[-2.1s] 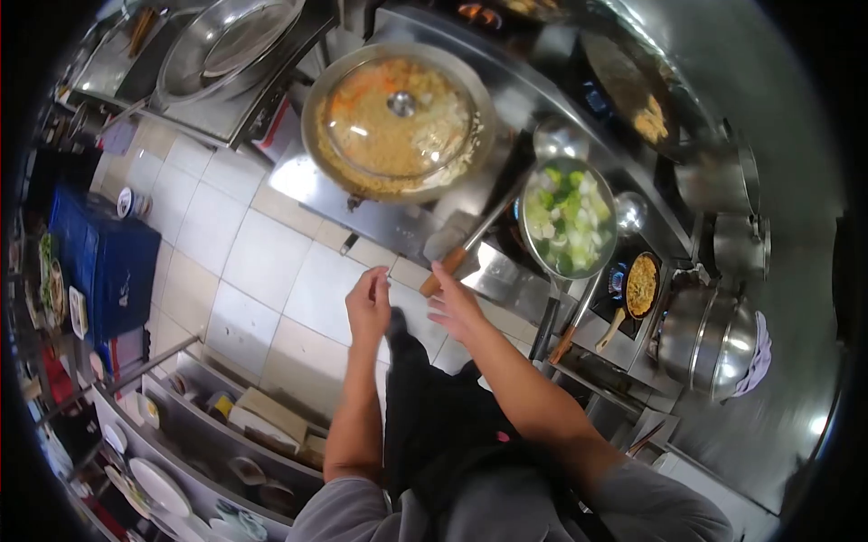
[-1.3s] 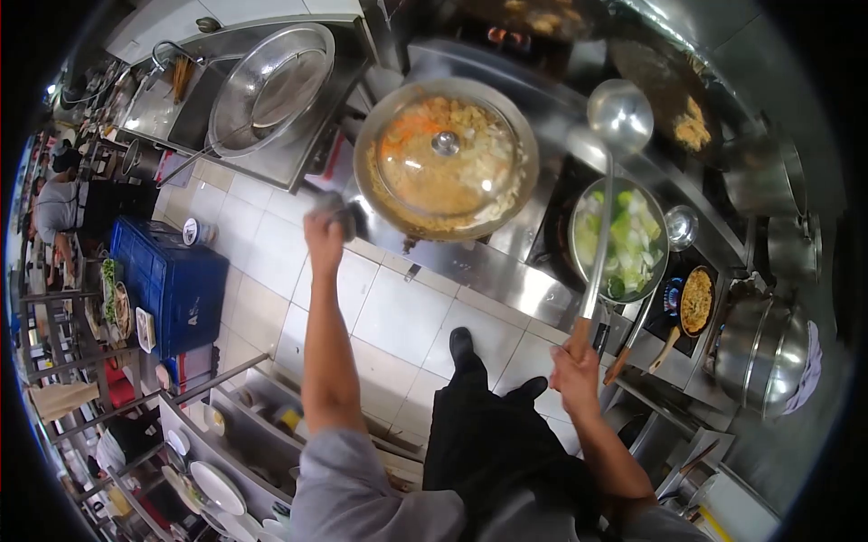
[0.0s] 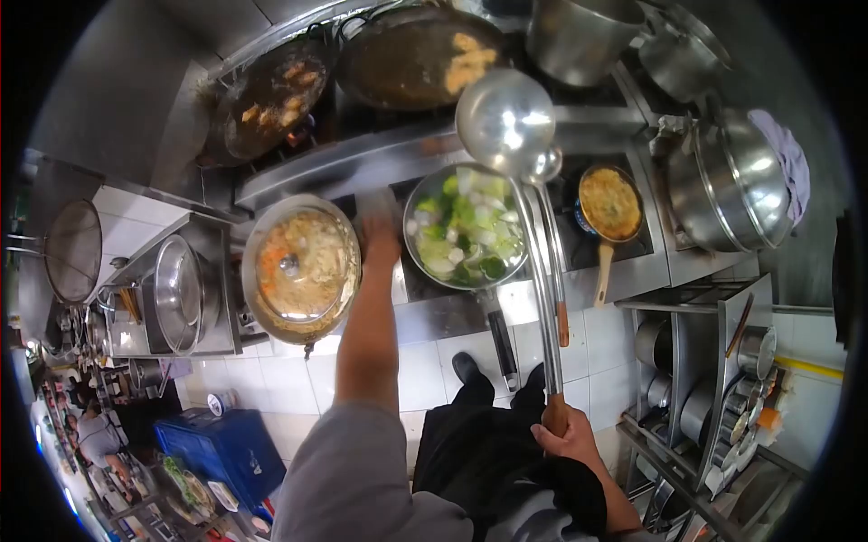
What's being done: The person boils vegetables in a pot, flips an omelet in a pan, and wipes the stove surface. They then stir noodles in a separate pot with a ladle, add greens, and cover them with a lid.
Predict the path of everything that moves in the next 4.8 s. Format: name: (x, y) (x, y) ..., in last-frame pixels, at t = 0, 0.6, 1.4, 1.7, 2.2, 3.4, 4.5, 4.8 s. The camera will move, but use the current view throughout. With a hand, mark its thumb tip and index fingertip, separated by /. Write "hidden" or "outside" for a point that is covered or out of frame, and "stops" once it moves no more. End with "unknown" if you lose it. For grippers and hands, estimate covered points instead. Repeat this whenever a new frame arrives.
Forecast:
large steel ladle with wooden handle: (526, 224) (505, 252) (444, 265) (416, 278) (404, 291) (581, 362) (408, 261) (368, 263)
gray cloth: (377, 206) (378, 197) (301, 347) (275, 331) (406, 310) (520, 297) (391, 317) (391, 317)
left hand: (396, 240)/(390, 216) (389, 226)/(383, 204) (317, 343)/(310, 337) (290, 341)/(281, 332) (400, 338)/(394, 321) (511, 336)/(520, 325) (357, 379)/(358, 374) (372, 371)/(366, 353)
right hand: (535, 429)/(549, 429) (539, 429)/(553, 428) (505, 426)/(514, 424) (482, 429)/(491, 426) (469, 439)/(479, 435) (555, 497)/(563, 496) (418, 345)/(427, 350) (393, 382)/(399, 383)

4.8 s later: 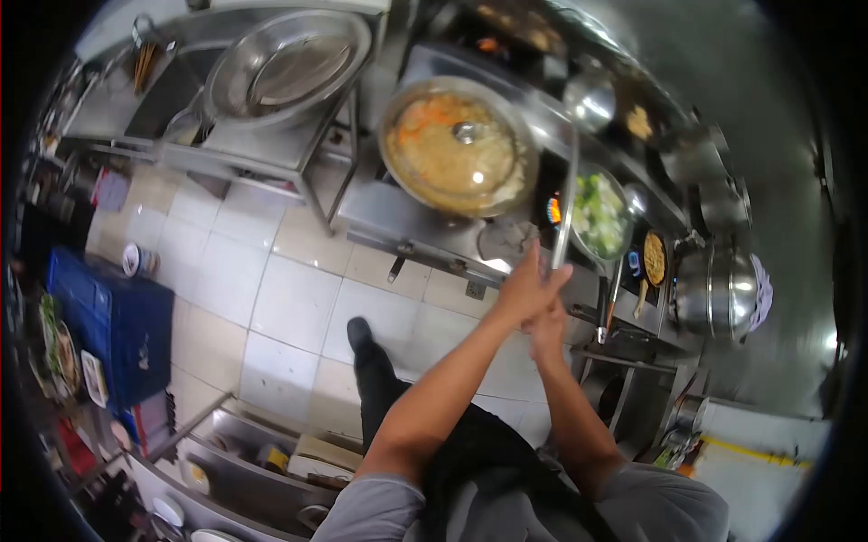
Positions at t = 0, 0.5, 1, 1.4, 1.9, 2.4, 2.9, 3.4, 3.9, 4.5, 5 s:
large steel ladle with wooden handle: (571, 183) (372, 220) (298, 221) (362, 167) (432, 215) (486, 197) (492, 208) (489, 210) (498, 187) (496, 186) (499, 193)
gray cloth: (505, 241) (519, 239) (460, 128) (556, 123) (596, 236) (624, 292) (622, 308) (619, 316) (617, 319) (621, 324) (616, 326)
round glass lid with metal knob: (460, 138) (460, 138) (455, 136) (535, 112) (604, 224) (633, 284) (631, 302) (626, 308) (626, 311) (628, 317) (623, 318)
left hand: (552, 266)/(542, 249) (347, 323)/(370, 336) (273, 331)/(288, 337) (339, 284)/(335, 260) (402, 292)/(396, 252) (469, 263)/(463, 230) (476, 267)/(464, 236) (465, 279)/(462, 243) (483, 251)/(475, 216) (484, 254)/(476, 219) (480, 242)/(480, 202)
right hand: (547, 290)/(540, 295) (519, 238)/(531, 223) (453, 132)/(456, 117) (557, 117)/(556, 107) (625, 230)/(614, 212) (657, 292)/(646, 269) (655, 310)/(645, 288) (648, 312)/(637, 295) (647, 317)/(638, 296) (657, 320)/(640, 303) (650, 326)/(635, 304)

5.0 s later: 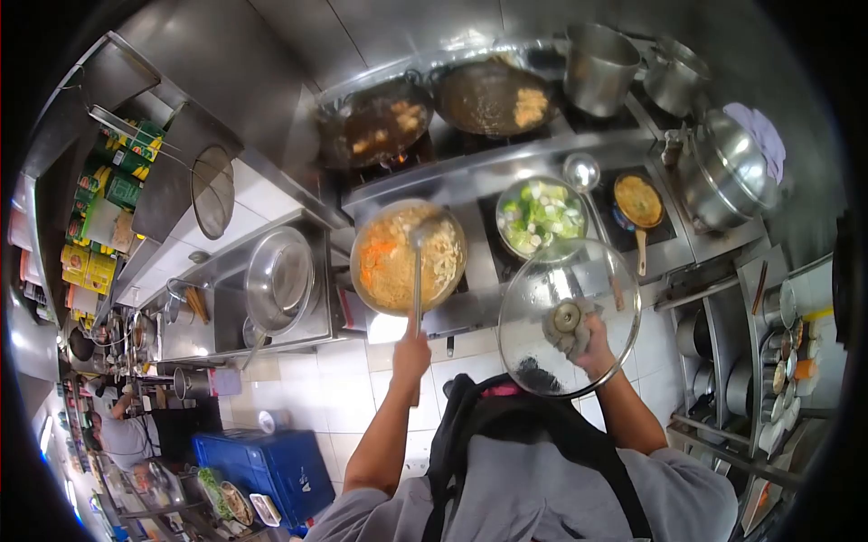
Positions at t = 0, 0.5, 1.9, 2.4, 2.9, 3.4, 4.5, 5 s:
large steel ladle with wooden handle: (418, 298) (421, 317) (360, 289) (465, 134) (476, 140) (376, 242) (357, 296) (338, 299)
gray cloth: (568, 327) (563, 321) (562, 332) (609, 338) (621, 336) (587, 337) (557, 369) (570, 335)
round glass lid with metal knob: (568, 318) (564, 312) (564, 322) (611, 330) (623, 328) (588, 331) (558, 361) (574, 324)
left hand: (422, 335)/(409, 312) (428, 368)/(417, 348) (372, 333)/(372, 320) (470, 159)/(468, 151) (476, 159)/(472, 155) (354, 282)/(362, 272) (361, 322)/(366, 310) (344, 329)/(345, 319)
right hand: (587, 316)/(568, 304) (581, 311)/(562, 299) (582, 322)/(568, 306) (629, 333)/(620, 316) (639, 333)/(631, 314) (611, 327)/(592, 315) (577, 362)/(566, 342) (595, 319)/(575, 308)

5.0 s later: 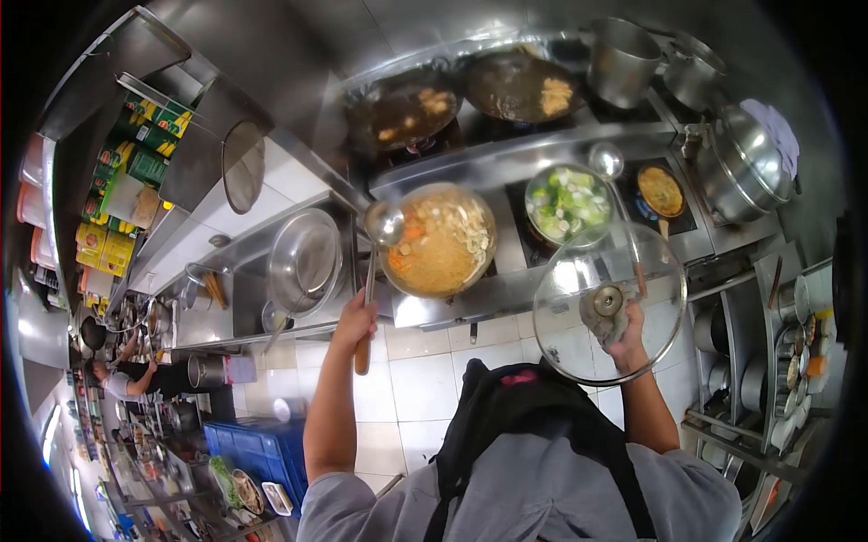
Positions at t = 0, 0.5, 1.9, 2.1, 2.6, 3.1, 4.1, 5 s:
large steel ladle with wooden handle: (370, 278) (402, 302) (425, 310) (430, 311) (432, 302) (441, 303) (433, 309) (440, 330)
gray cloth: (605, 313) (585, 315) (598, 305) (598, 307) (602, 306) (607, 309) (599, 311) (599, 310)
round glass lid with metal knob: (609, 302) (587, 304) (600, 294) (600, 297) (603, 297) (609, 300) (600, 303) (601, 300)
left hand: (376, 308)/(376, 299) (413, 346)/(405, 328) (435, 360)/(423, 331) (437, 365)/(424, 336) (443, 336)/(442, 325) (449, 355)/(435, 329) (447, 352)/(435, 334) (441, 382)/(431, 356)
right hand: (629, 298)/(610, 287) (609, 297)/(589, 289) (620, 282)/(596, 280) (624, 291)/(599, 284) (624, 290)/(602, 282) (626, 296)/(609, 284) (621, 296)/(598, 292) (620, 297)/(601, 284)

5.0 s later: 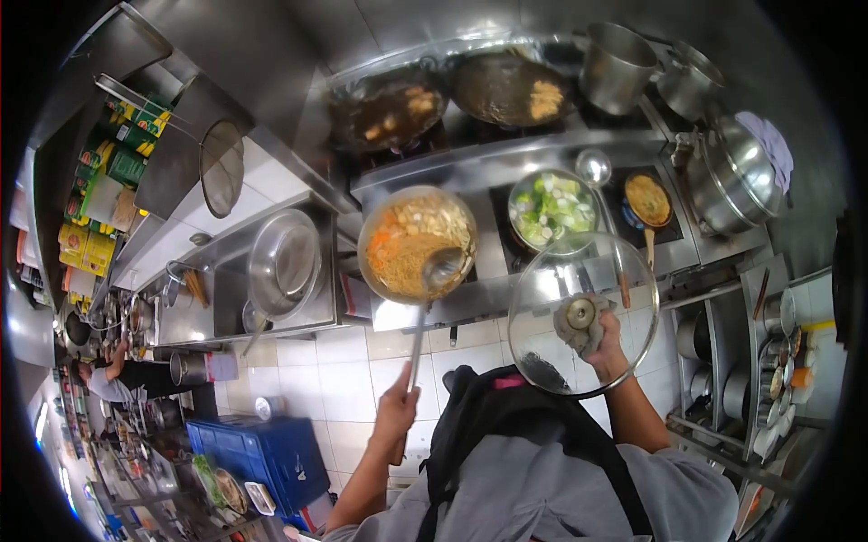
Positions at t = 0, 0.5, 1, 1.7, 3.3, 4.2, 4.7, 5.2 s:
large steel ladle with wooden handle: (418, 339) (424, 280) (390, 263) hidden hidden (389, 267) stops
gray cloth: (579, 324) (584, 320) (579, 409) outside outside (610, 445) (633, 358) (666, 306)
round glass lid with metal knob: (582, 314) (585, 311) (587, 405) outside outside (635, 438) (642, 352) (670, 299)
handful of leafy greens: hidden hidden hidden hidden hidden (384, 214) (413, 201) (442, 212)
left hand: (418, 391)/(408, 364) (421, 338)/(414, 310) (399, 300)/(403, 282) unknown
right hand: (601, 311)/(583, 297) (604, 313)/(585, 296) (591, 417)/(594, 396) outside outside (644, 454)/(637, 429) (672, 357)/(656, 329) (692, 297)/(674, 280)

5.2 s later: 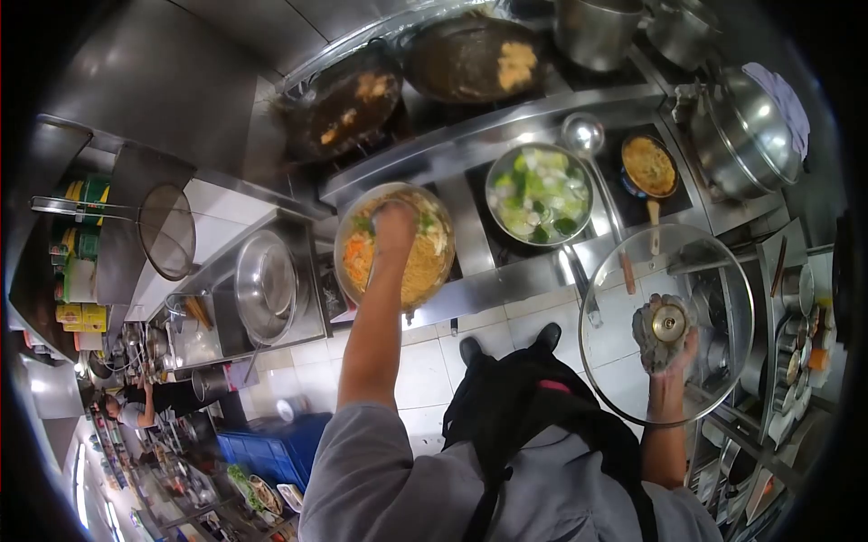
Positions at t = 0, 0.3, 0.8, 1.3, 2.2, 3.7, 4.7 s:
large steel ladle with wooden handle: (376, 276) (376, 276) (387, 326) (373, 328) (402, 328) (359, 339) (371, 308)
gray cloth: (660, 332) (658, 348) (581, 377) (570, 379) (615, 336) (553, 338) (509, 287)
round glass lid with metal knob: (666, 324) (664, 340) (590, 370) (575, 369) (618, 325) (555, 329) (495, 278)
left hand: (409, 224)/(415, 220) (378, 333)/(354, 310) (367, 391)/(356, 369) (378, 394)/(363, 374) (411, 375)/(413, 365) (338, 402)/(335, 380) (371, 374)/(360, 356)
right hand: (692, 324)/(672, 301) (691, 337)/(671, 320) (621, 372)/(591, 347) (606, 363)/(576, 350) (641, 311)/(619, 302) (583, 320)/(557, 312) (505, 281)/(499, 256)

